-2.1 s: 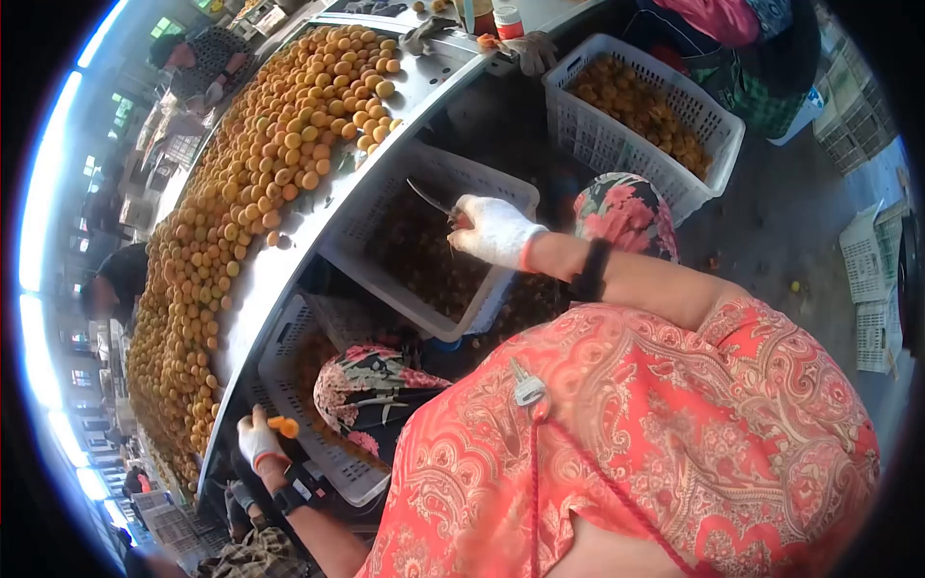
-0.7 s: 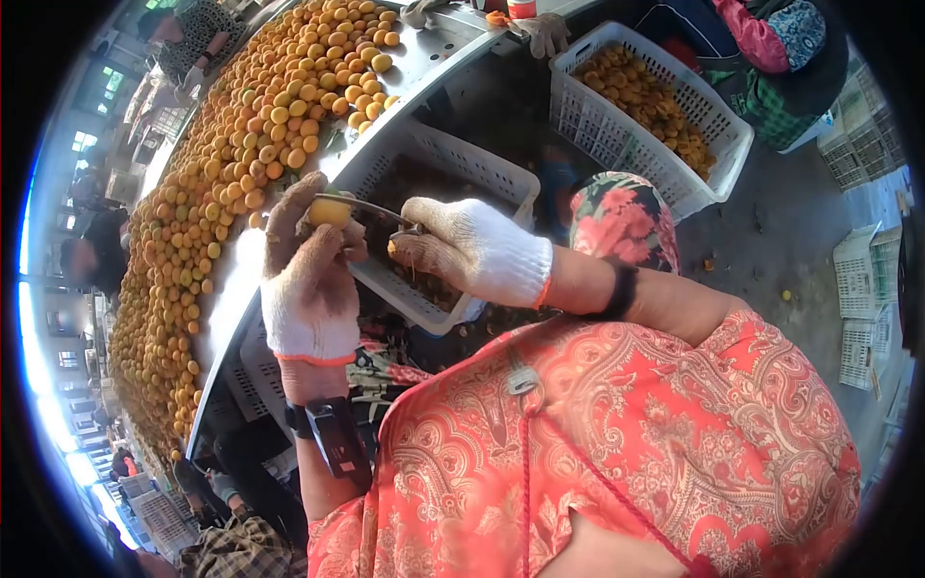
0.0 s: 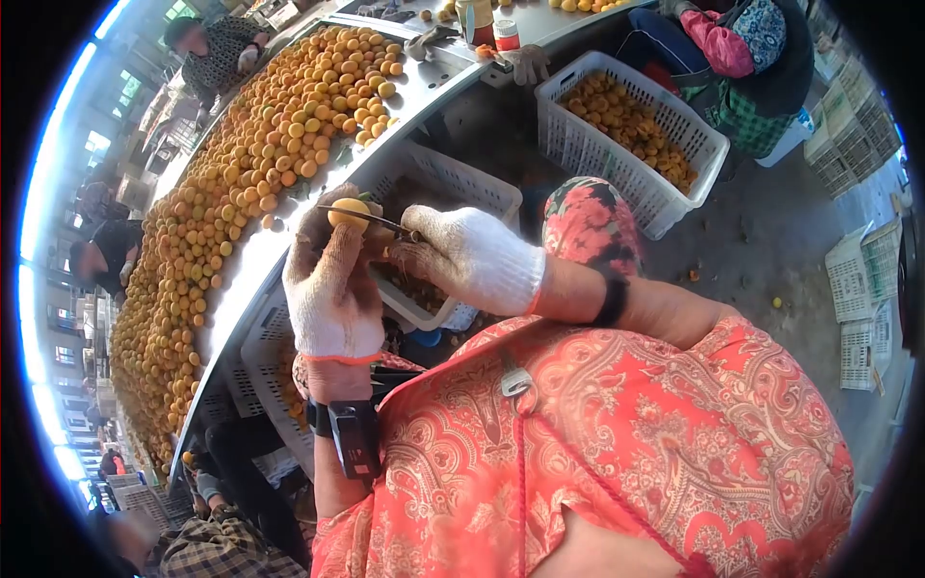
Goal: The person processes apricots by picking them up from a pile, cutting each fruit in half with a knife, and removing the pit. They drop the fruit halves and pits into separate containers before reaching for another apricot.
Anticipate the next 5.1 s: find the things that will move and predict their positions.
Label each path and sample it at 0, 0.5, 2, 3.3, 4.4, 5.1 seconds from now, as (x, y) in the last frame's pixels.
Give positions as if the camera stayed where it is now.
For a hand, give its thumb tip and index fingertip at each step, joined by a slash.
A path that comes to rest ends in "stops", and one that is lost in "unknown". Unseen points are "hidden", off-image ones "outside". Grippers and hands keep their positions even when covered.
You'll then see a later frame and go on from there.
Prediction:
curved pitting knife: (397, 228) (403, 224) (405, 221) (375, 178) (350, 220) (381, 197)
apricot: (348, 215) (352, 212) (368, 202) hidden hidden hidden
left hand: (351, 222)/(346, 193) (349, 221)/(346, 189) (374, 207)/(369, 183) (357, 219)/(384, 205) (342, 237)/(394, 216) (374, 228)/(399, 228)
right hand: (394, 258)/(414, 243) (396, 255)/(421, 239) (413, 250)/(424, 230) (358, 204)/(387, 192) (345, 236)/(365, 226) (367, 233)/(390, 218)

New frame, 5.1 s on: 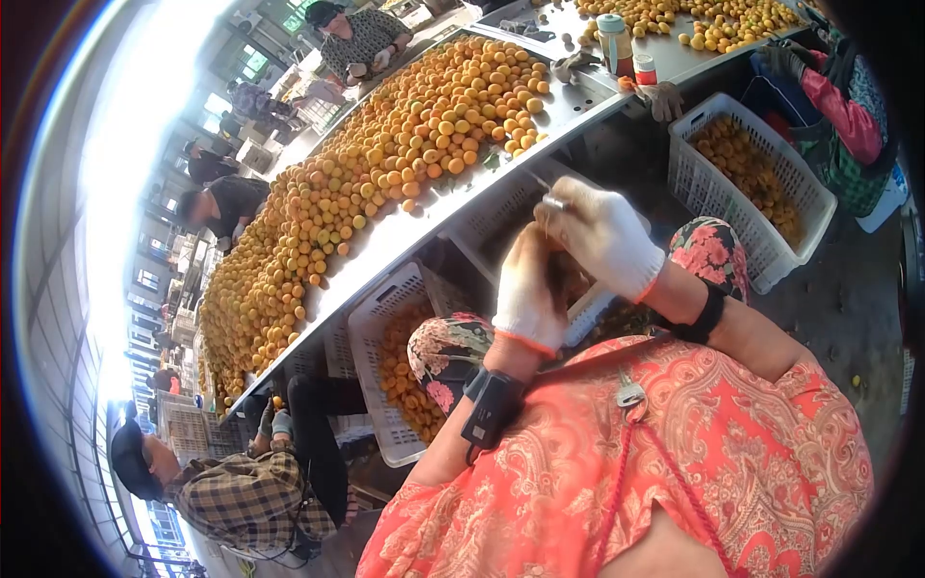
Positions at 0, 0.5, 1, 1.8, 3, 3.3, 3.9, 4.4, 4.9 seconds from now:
curved pitting knife: (552, 198) (544, 191) (564, 194) (640, 139) (642, 146) (642, 138) (629, 148) (627, 156) (608, 151)
apricot: hidden hidden (537, 240) (560, 247) (574, 260) (581, 260) (574, 257) (587, 256) (582, 260)
left hand: (537, 225)/(557, 229) (530, 217)/(561, 217) (522, 224)/(544, 243) (569, 255)/(568, 255) (585, 265)/(577, 275) (593, 272)/(595, 258) (588, 265)/(587, 239) (594, 274)/(598, 249) (598, 278)/(603, 258)
right hand: (537, 225)/(554, 217) (533, 205)/(546, 210) (547, 225)/(564, 218) (594, 127)/(577, 159) (597, 134)/(594, 165) (609, 123)/(609, 159) (591, 139)/(592, 167) (595, 148)/(604, 182) (576, 142)/(589, 179)

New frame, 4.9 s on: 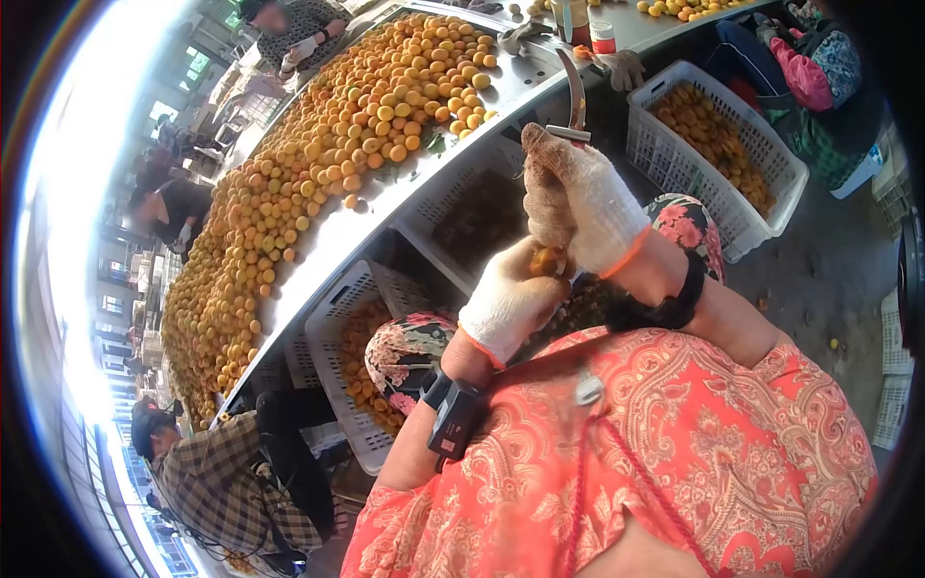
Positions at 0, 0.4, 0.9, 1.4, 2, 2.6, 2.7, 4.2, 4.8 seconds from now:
curved pitting knife: (574, 133) (562, 147) (586, 138) (595, 141) (620, 137) (625, 157) (556, 200) (493, 260) (490, 233)
apricot: (546, 262) (548, 280) (551, 267) (560, 276) (582, 273) (515, 269) (511, 270) hidden (501, 288)
left hand: (566, 282)/(570, 257) (561, 307)/(571, 277) (563, 297)/(571, 259) (579, 294)/(586, 264) (571, 263)/(588, 270) (477, 236)/(535, 267) (468, 235)/(528, 264) (472, 234)/(510, 261) (476, 234)/(504, 264)
right hand: (532, 123)/(551, 168) (525, 146)/(553, 184) (538, 137)/(559, 173) (547, 140)/(557, 174) (580, 119)/(615, 178) (554, 180)/(555, 192) (524, 234)/(522, 210) (508, 288)/(518, 257) (489, 252)/(495, 232)

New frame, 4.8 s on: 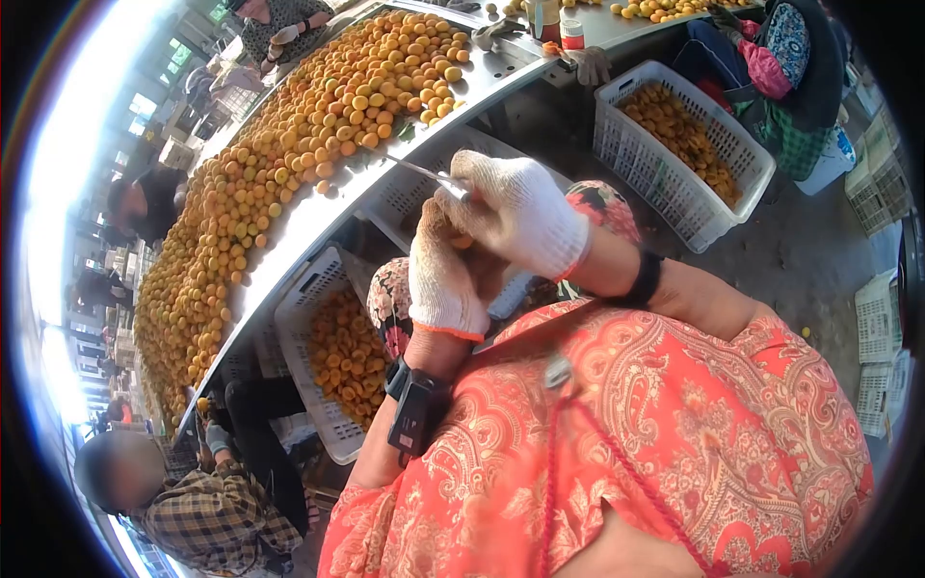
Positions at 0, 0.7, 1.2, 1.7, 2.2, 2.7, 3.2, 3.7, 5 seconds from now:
curved pitting knife: (449, 185) (485, 145) (489, 176) (513, 163) (537, 150) (534, 149) (525, 154) (521, 153) (537, 160)
apricot: (460, 238) (339, 275) (295, 353) hidden hidden hidden hidden hidden hidden
apricot: hidden hidden hidden hidden hidden hidden (403, 144) hidden (471, 139)
left hand: (437, 187)/(462, 216) (319, 268)/(346, 251) (278, 338)/(284, 332) (276, 278)/(281, 274) (425, 128)/(428, 116) (437, 108)/(435, 113) (404, 130)/(404, 134) (414, 136)/(411, 137) (467, 138)/(465, 119)
right hand: (448, 202)/(455, 186) (476, 166)/(481, 159) (482, 200)/(485, 193) (506, 184)/(512, 181) (531, 165)/(534, 166) (527, 163)/(531, 167) (517, 166)/(521, 172) (514, 167)/(516, 171) (531, 180)/(534, 186)

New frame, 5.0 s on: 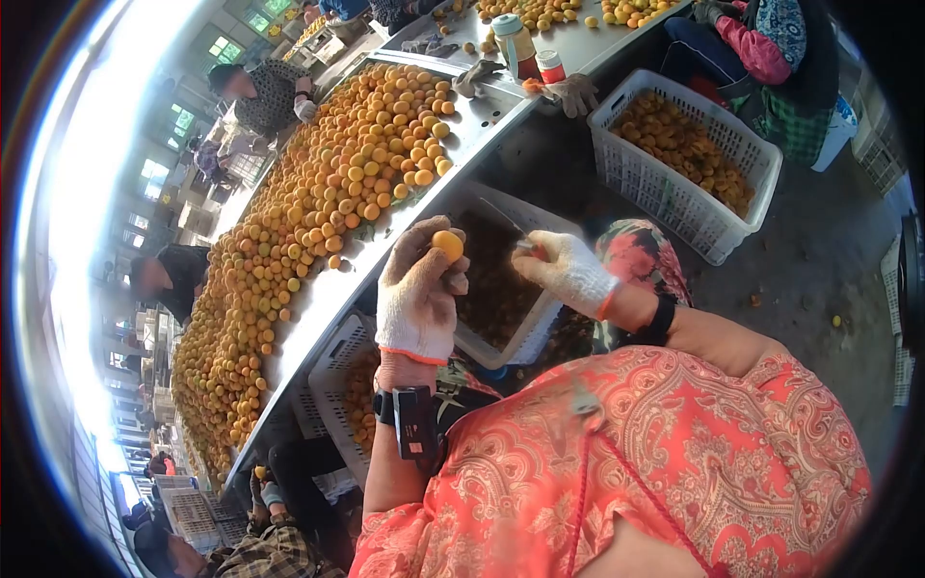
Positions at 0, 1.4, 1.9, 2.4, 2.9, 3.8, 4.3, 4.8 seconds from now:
curved pitting knife: (523, 238) (512, 260) (512, 263) (513, 265) (512, 268) (522, 266) stops
apricot: (447, 247) (479, 286) (475, 288) (476, 289) (479, 292) (492, 292) stops
left hand: (441, 250)/(439, 223) (474, 286)/(479, 267) (471, 290)/(477, 271) (472, 291)/(478, 273) (474, 293)/(481, 276) (488, 292)/(495, 278) stops
right hand: (518, 262)/(524, 264) (512, 285)/(515, 282) (510, 288)/(513, 283) (511, 290)/(513, 285) (511, 292)/(513, 287) (519, 290)/(520, 287) stops

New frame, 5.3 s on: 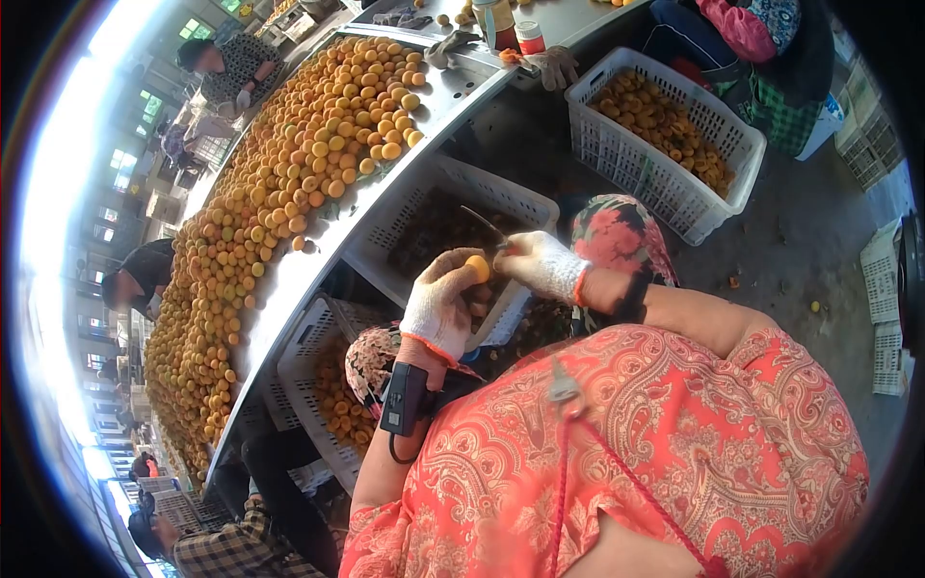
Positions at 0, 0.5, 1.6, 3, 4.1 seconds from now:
curved pitting knife: (503, 238) (505, 240) (506, 237) (419, 290) (428, 298)
apricot: (477, 269) (479, 270) (482, 271) (367, 280) (367, 284)
left hand: (472, 268)/(479, 253) (475, 268)/(481, 256) (475, 266)/(483, 256) (380, 289)/(372, 258) (378, 294)/(372, 253)
right hand: (500, 266)/(497, 265) (500, 265)/(498, 264) (500, 263)/(499, 267) (416, 320)/(439, 303) (415, 329)/(420, 301)

